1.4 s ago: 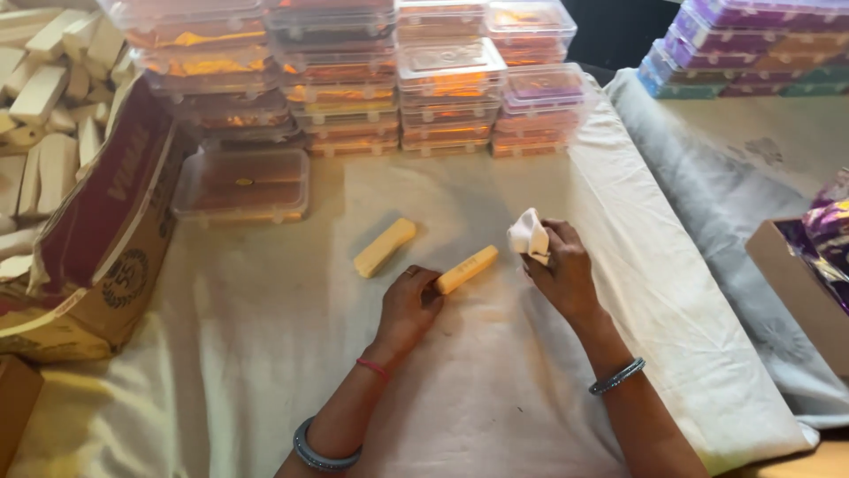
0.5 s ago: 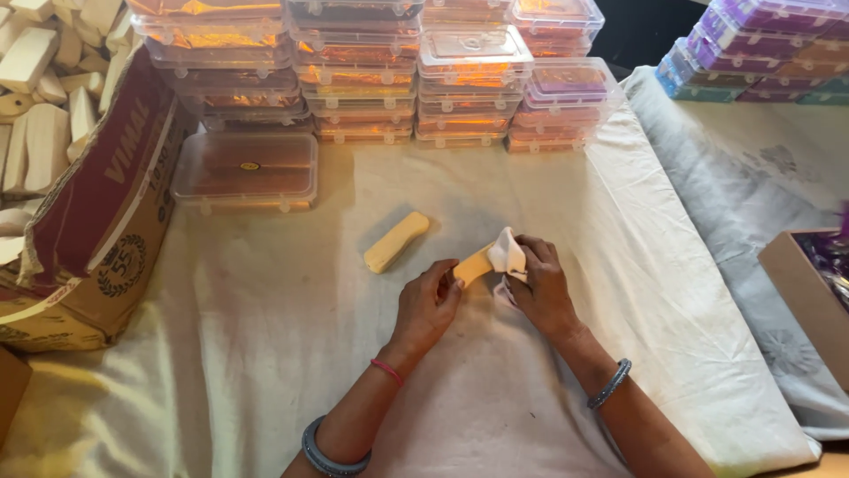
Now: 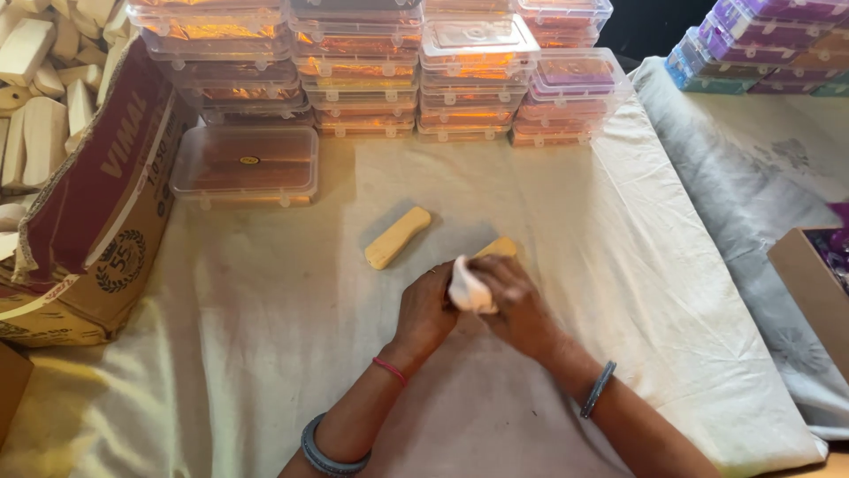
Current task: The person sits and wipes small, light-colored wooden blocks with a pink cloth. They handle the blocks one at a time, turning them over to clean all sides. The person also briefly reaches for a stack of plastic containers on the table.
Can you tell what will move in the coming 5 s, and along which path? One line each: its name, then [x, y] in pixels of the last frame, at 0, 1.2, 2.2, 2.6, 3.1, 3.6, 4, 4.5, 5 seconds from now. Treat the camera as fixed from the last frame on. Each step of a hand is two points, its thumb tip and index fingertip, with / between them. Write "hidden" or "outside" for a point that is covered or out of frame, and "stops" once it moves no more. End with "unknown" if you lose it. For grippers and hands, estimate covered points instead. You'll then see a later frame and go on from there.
light wooden block: [487, 260] [481, 273] [494, 256] [490, 255] [486, 266] [480, 264] [471, 252] [483, 270] [470, 269]
pink cloth: [471, 288] [488, 268] [480, 280] [476, 286] [525, 254] [508, 261] [482, 280] [513, 259] [513, 259]
left hand: [461, 293]/[464, 264] [472, 291]/[466, 276] [466, 291]/[451, 278] [466, 303]/[456, 282] [483, 303]/[461, 289] [480, 292]/[466, 258] [455, 269]/[472, 269] [472, 281]/[477, 264] [446, 274]/[463, 258]
right hand: [480, 305]/[467, 269] [488, 289]/[491, 257] [476, 304]/[477, 258] [474, 306]/[472, 258] [525, 264]/[528, 240] [506, 275]/[511, 243] [481, 302]/[479, 266] [511, 269]/[510, 248] [509, 268]/[508, 250]

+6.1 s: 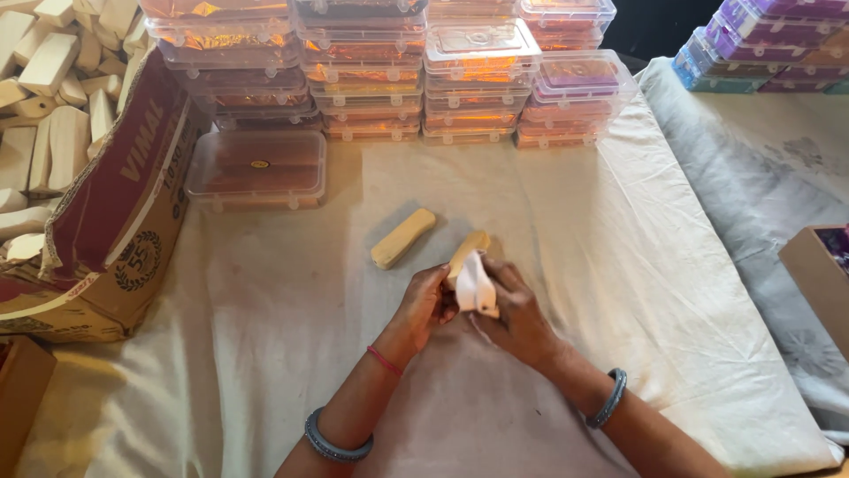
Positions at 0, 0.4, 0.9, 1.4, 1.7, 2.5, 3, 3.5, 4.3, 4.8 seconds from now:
light wooden block: [468, 258] [479, 266] [477, 273] [479, 271] [488, 277] [497, 288] [481, 287] [460, 278] [467, 274] [473, 283]
pink cloth: [475, 285] [530, 253] [483, 275] [499, 282] [527, 270] [522, 279] [526, 270] [478, 282] [500, 276] [501, 291]
left hand: [445, 263]/[461, 282] [463, 277]/[468, 260] [482, 298]/[480, 267] [483, 290]/[476, 263] [485, 294]/[483, 262] [483, 301]/[489, 262] [482, 304]/[476, 270] [476, 292]/[450, 232] [477, 289]/[451, 228] [485, 297]/[452, 227]
right hand: [471, 311]/[472, 274] [531, 259]/[528, 249] [484, 297]/[478, 264] [492, 289]/[486, 272] [519, 281]/[521, 256] [514, 278]/[511, 273] [520, 267]/[524, 258] [475, 305]/[478, 259] [501, 289]/[509, 271] [482, 301]/[506, 267]

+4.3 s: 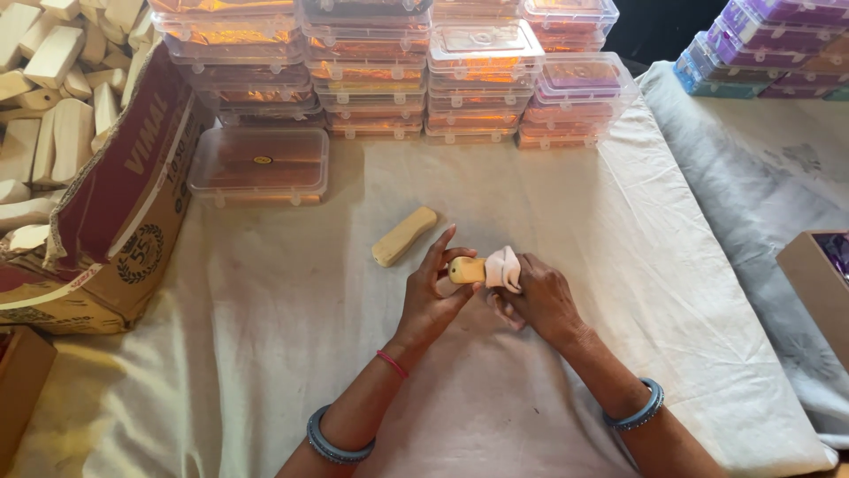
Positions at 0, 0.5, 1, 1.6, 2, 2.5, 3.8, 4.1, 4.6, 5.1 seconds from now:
light wooden block: [470, 271] [476, 280] [481, 282] [471, 269] [469, 273] [470, 274] [467, 278] [467, 280] [465, 283] [464, 293]
pink cloth: [503, 274] [505, 288] [512, 277] [566, 257] [556, 257] [558, 260] [581, 258] stops
clear plastic box with purple insert: [582, 78] [582, 78] [582, 78] [582, 78] [582, 78] [582, 78] [582, 78] [578, 73] [663, 121] [650, 94]
left hand: [479, 286]/[454, 226] [488, 294]/[456, 224] [487, 297]/[469, 231] [463, 286]/[452, 246] [459, 289]/[455, 257] [455, 291]/[453, 258] [455, 295]/[453, 263] [453, 300]/[453, 265] [453, 302]/[452, 267] [449, 315]/[447, 276]
right hand: [503, 287]/[511, 270] [485, 299]/[510, 264] [502, 281]/[504, 261] [548, 260]/[578, 229] [546, 247]/[563, 228] [547, 243]/[563, 228] [619, 106]/[624, 120] [617, 99]/[627, 112] [717, 159]/[715, 165] [642, 129]/[656, 136]

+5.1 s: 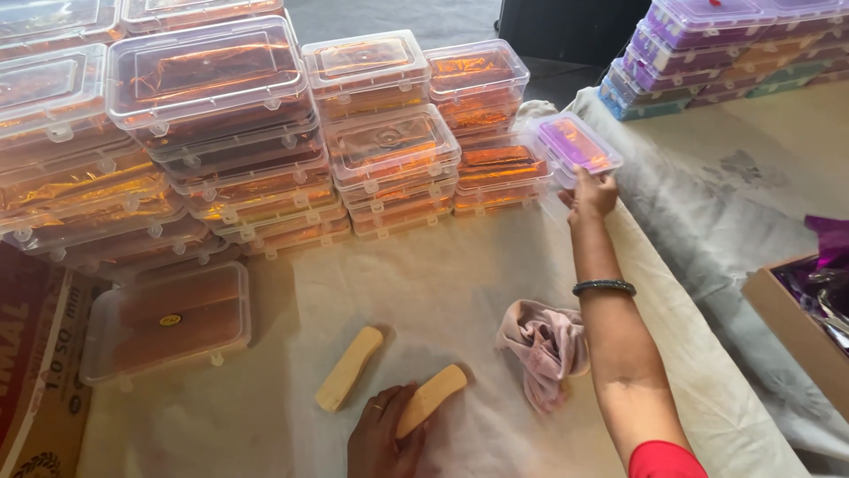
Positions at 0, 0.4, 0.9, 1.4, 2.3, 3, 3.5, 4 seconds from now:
pink cloth: [544, 348] [544, 348] [544, 348] [544, 348] [544, 348] [544, 348] [544, 348] [512, 357]
clear plastic box with purple insert: [576, 146] [556, 140] [564, 150] stops
clear plastic box with orange foil: [476, 70] [476, 70] [474, 69] [529, 93] [569, 123] [564, 124] [561, 121] [555, 139]
right hand: [577, 167]/[593, 170] [579, 163]/[594, 160] [512, 70]/[529, 75] [586, 96]/[584, 99] [598, 135]/[640, 142] [579, 141]/[608, 120] [579, 140]/[619, 122] [513, 383]/[509, 337]

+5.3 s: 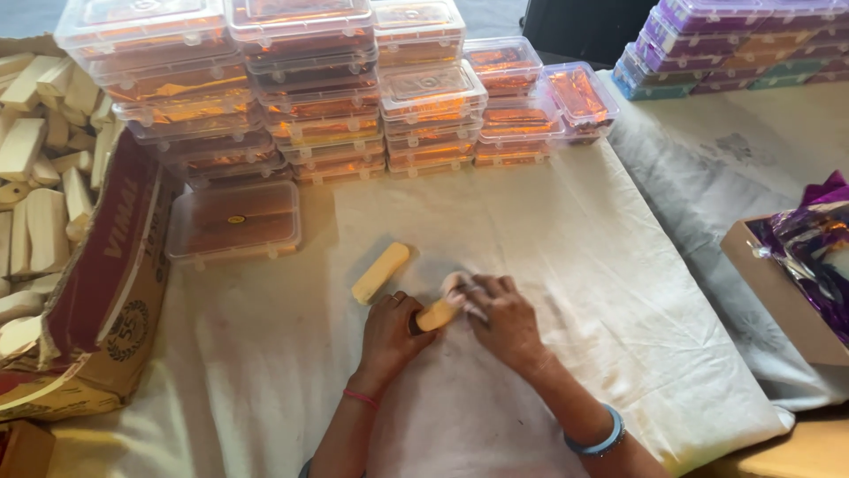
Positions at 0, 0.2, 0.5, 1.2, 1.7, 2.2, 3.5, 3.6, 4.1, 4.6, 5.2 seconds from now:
light wooden block: [440, 312] [448, 305] [440, 309] [443, 301] [441, 304] [442, 294] [450, 285] [450, 291] stops
pink cloth: [460, 293] [439, 310] [467, 285] [474, 282] [470, 280] [476, 276] [490, 272] [482, 274] [477, 281] [476, 281] [481, 276]
left hand: [436, 335]/[420, 318] [438, 332]/[421, 315] [438, 330]/[421, 315] [444, 318]/[433, 293] [442, 318]/[433, 283] [435, 308]/[437, 288] [435, 305]/[440, 290] [444, 314]/[434, 283] [440, 324]/[433, 280] [444, 324]/[430, 276] [444, 316]/[423, 275]
right hand: [469, 311]/[463, 285] [446, 338]/[438, 305] [475, 308]/[470, 281] [478, 303]/[473, 273] [473, 303]/[468, 276] [482, 294]/[478, 269] [503, 288]/[494, 264] [494, 294]/[487, 268] [479, 303]/[478, 278] [480, 303]/[479, 277] [490, 290]/[486, 271]

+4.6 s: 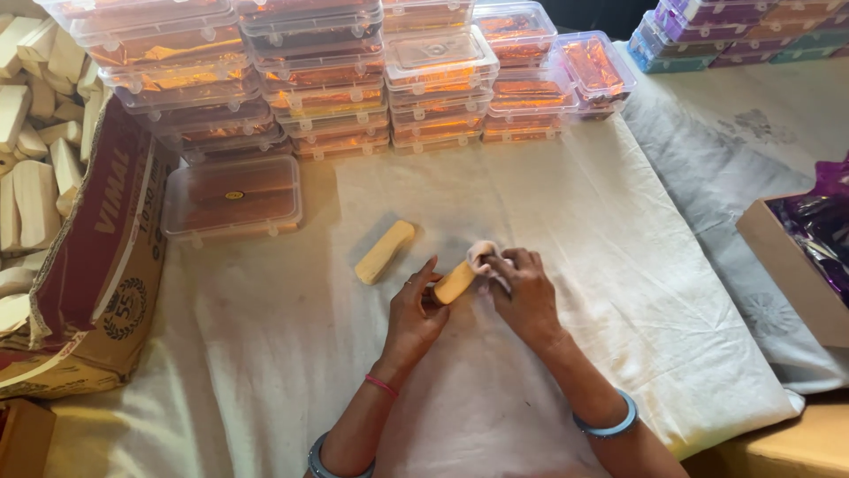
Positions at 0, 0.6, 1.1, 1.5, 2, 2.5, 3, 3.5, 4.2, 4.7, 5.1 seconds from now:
light wooden block: [456, 280] [457, 274] [464, 271] [466, 273] [454, 288] [449, 284] [455, 283] [422, 287] [449, 325] [438, 308] [417, 302]
pink cloth: [484, 262] [489, 257] [448, 291] [450, 293] [480, 266] [478, 270] [478, 261] [453, 297] [476, 284] [465, 286] [437, 316]
left hand: [450, 305]/[436, 255] [450, 297]/[429, 254] [448, 300]/[426, 245] [448, 304]/[430, 246] [439, 304]/[435, 287] [451, 300]/[429, 260] [453, 303]/[425, 246] [415, 270]/[429, 267] [461, 297]/[470, 308] [433, 278]/[452, 290] [402, 269]/[420, 274]
right hand: [487, 284]/[486, 258] [498, 271]/[494, 252] [459, 312]/[449, 281] [454, 314]/[448, 292] [485, 291]/[480, 258] [480, 295]/[479, 265] [480, 286]/[483, 258] [460, 308]/[451, 286] [481, 277]/[472, 277] [465, 286]/[463, 288] [441, 331]/[435, 320]

